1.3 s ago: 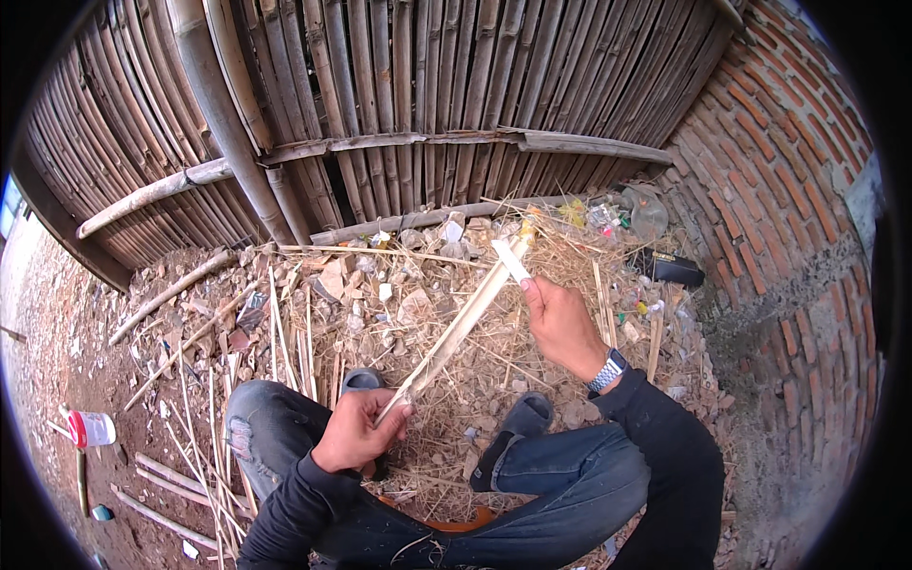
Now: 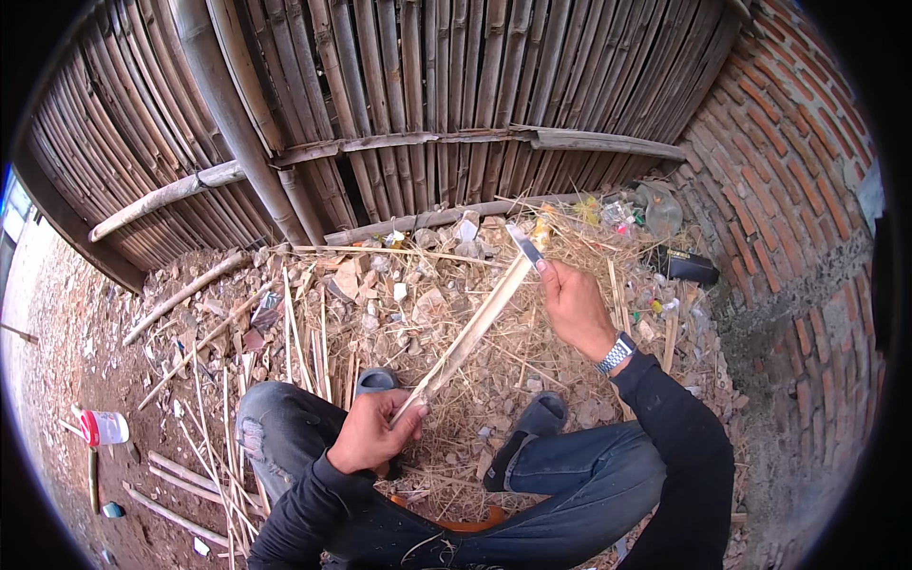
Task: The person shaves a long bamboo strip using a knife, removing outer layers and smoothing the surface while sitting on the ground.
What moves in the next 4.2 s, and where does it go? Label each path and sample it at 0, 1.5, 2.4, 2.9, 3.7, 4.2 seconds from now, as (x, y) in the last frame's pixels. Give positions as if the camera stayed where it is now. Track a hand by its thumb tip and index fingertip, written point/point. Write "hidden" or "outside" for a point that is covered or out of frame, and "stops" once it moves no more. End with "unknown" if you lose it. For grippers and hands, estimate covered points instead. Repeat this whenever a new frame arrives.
long split bamboo strip: (425, 393) (417, 384) (443, 374) (459, 375) (100, 353) (279, 501)
knife with pink handle: (542, 265) hidden (538, 263) (578, 246) (703, 471) (586, 501)
left hand: (422, 412)/(417, 426) (415, 405)/(414, 415) (448, 382)/(439, 349) (356, 313)/(348, 299) (201, 472)/(182, 440) (225, 529)/(223, 461)
right hand: (528, 278)/(536, 302) (486, 304)/(503, 301) (503, 268)/(528, 247) (543, 248)/(568, 232) (730, 433)/(739, 405) (568, 485)/(579, 462)

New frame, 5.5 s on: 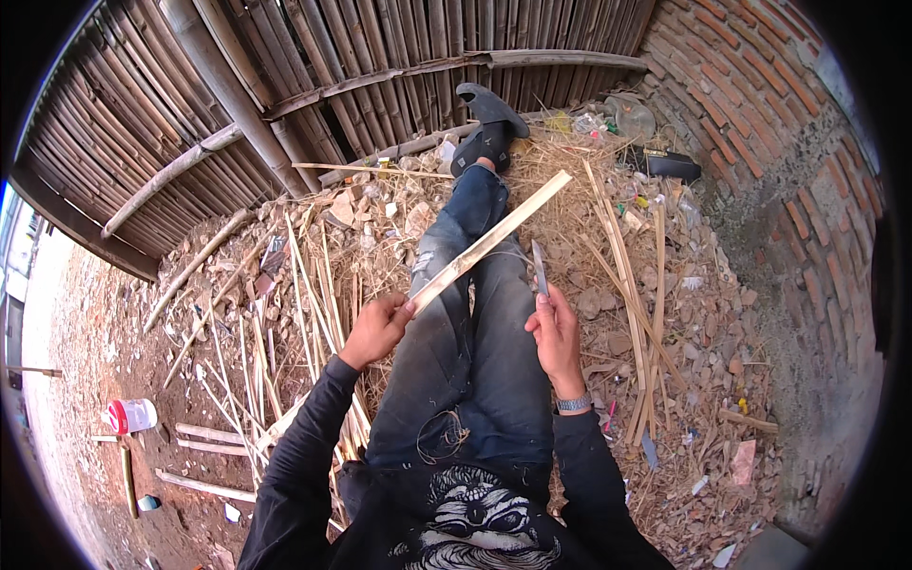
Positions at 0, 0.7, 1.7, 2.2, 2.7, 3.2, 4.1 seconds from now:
long split bamboo strip: (415, 305) (394, 343) (383, 377) (373, 378) stops
knife with pink handle: (543, 292) (495, 268) (521, 248) (500, 256) (508, 265) (515, 263) (503, 270)
left hand: (410, 303)/(405, 314) (392, 345)/(385, 349) (379, 380)/(374, 387) (372, 383)/(366, 388) (372, 384)/(367, 387) (375, 380)/(370, 383) (375, 377)/(370, 381)
right hand: (537, 296)/(532, 285) (476, 264)/(479, 274) (515, 243)/(528, 257) (501, 249)/(500, 256) (506, 259)/(511, 271) (513, 256)/(517, 268) (500, 267)/(504, 282)

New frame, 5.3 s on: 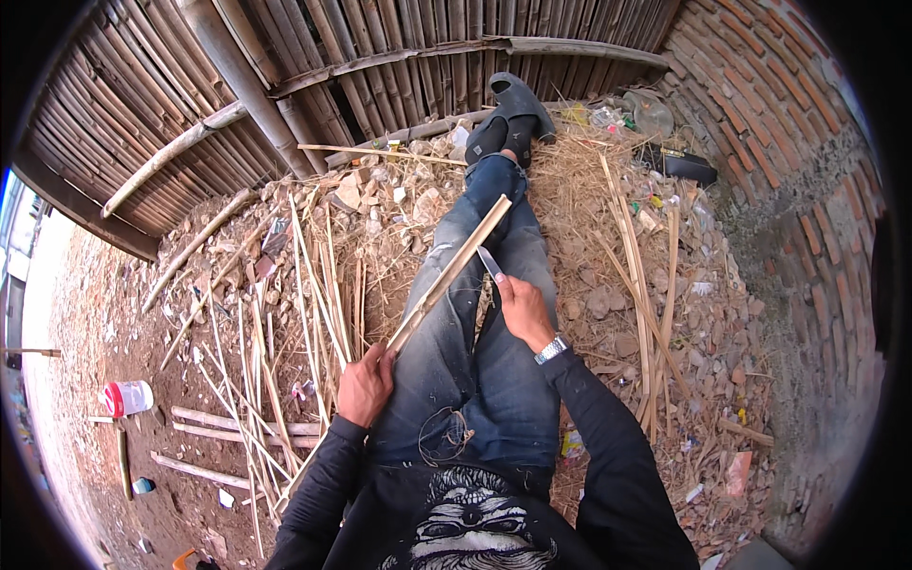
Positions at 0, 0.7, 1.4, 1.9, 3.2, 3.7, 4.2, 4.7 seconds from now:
long split bamboo strip: (390, 351) (394, 344) (388, 337) (390, 331) (364, 349) (329, 366) (336, 362) (343, 354)
left hand: (391, 352)/(385, 355) (394, 346)/(387, 348) (387, 341)/(379, 343) (388, 337)/(380, 338) (363, 353)/(356, 354) (319, 374)/(313, 376) (326, 371)/(322, 372) (333, 363)/(328, 364)

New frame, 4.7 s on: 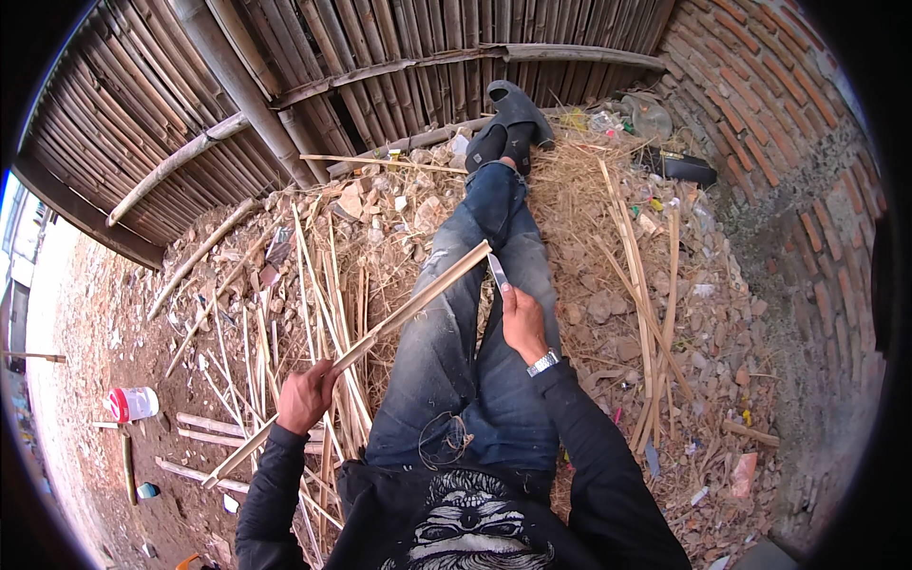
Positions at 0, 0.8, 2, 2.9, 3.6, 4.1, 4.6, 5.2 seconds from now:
long split bamboo strip: (345, 361) (349, 360) (351, 357) (391, 342) (400, 342) (394, 348) (361, 370) (386, 350)
knife with pink handle: (504, 288) (490, 295) (484, 298) (496, 301) (472, 298) (503, 299) (507, 286) (458, 322)
left hand: (335, 370)/(330, 371) (340, 367)/(334, 366) (344, 365)/(339, 365) (389, 346)/(382, 345) (402, 347)/(396, 346) (394, 354)/(384, 355) (359, 378)/(347, 380) (389, 354)/(378, 359)
right hand: (504, 284)/(501, 297) (491, 294)/(492, 306) (486, 297)/(489, 312) (476, 306)/(482, 308) (449, 303)/(459, 303) (490, 300)/(498, 304) (507, 282)/(505, 293) (460, 320)/(467, 337)

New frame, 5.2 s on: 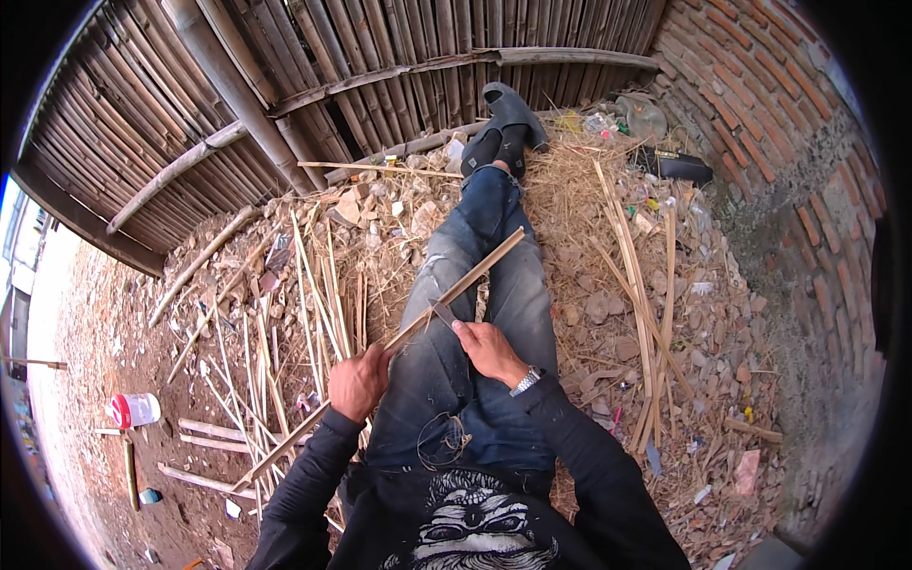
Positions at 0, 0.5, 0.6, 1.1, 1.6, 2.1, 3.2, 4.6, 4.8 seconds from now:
knife with pink handle: (456, 325) (514, 273) (496, 288) (504, 283) (455, 320) (484, 285) (431, 352) (476, 303) (475, 294)
left hand: (388, 357)/(377, 362) (379, 363)/(373, 364) (381, 361)/(376, 361) (381, 363)/(379, 360) (390, 357)/(384, 357) (381, 365)/(384, 350) (390, 354)/(387, 347) (381, 361)/(377, 357) (387, 358)/(380, 360)
right hand: (457, 323)/(465, 340) (514, 268)/(514, 284) (497, 282)/(498, 296) (500, 280)/(501, 301) (456, 314)/(463, 333) (479, 279)/(470, 306) (417, 354)/(428, 356) (479, 292)/(484, 315) (479, 282)/(483, 307)

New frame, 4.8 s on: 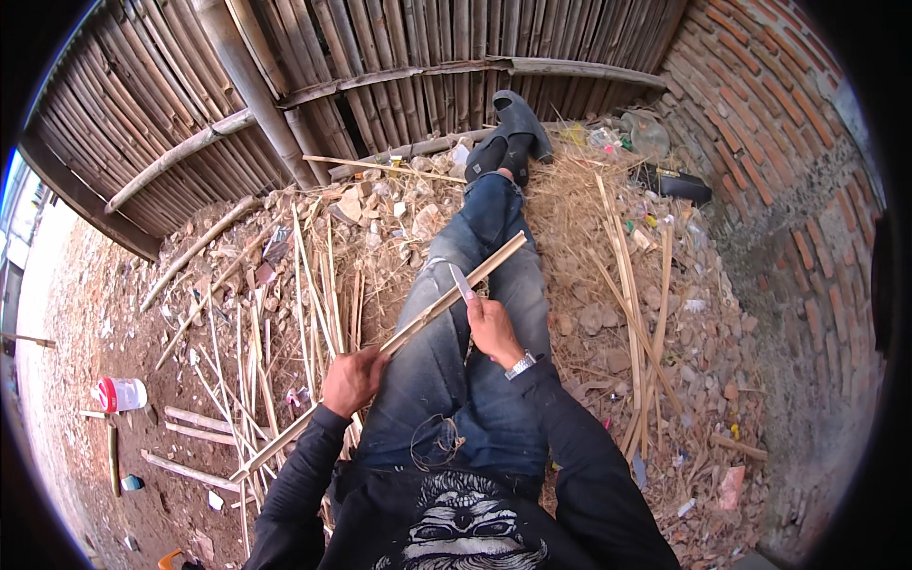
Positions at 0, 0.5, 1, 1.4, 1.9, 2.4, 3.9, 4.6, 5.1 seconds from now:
long split bamboo strip: (383, 351) (384, 347) (390, 349) (407, 328) (399, 338) (398, 337) (380, 361) (377, 368) (368, 378)
knife with pink handle: (470, 299) (449, 317) (500, 290) (491, 290) (494, 292) (493, 294) (436, 332) (493, 275) (516, 257)
left hand: (381, 359)/(374, 361) (385, 354)/(375, 359) (383, 362)/(377, 356) (423, 317)/(418, 308) (360, 297)/(380, 306) (402, 341)/(383, 335) (384, 362)/(370, 374) (382, 371)/(373, 377) (374, 379)/(363, 392)
right hand: (475, 288)/(477, 312) (451, 315)/(458, 346) (477, 280)/(484, 294) (463, 282)/(471, 299) (466, 284)/(477, 306) (471, 284)/(478, 305) (439, 321)/(461, 326) (481, 284)/(496, 300) (514, 261)/(522, 281)

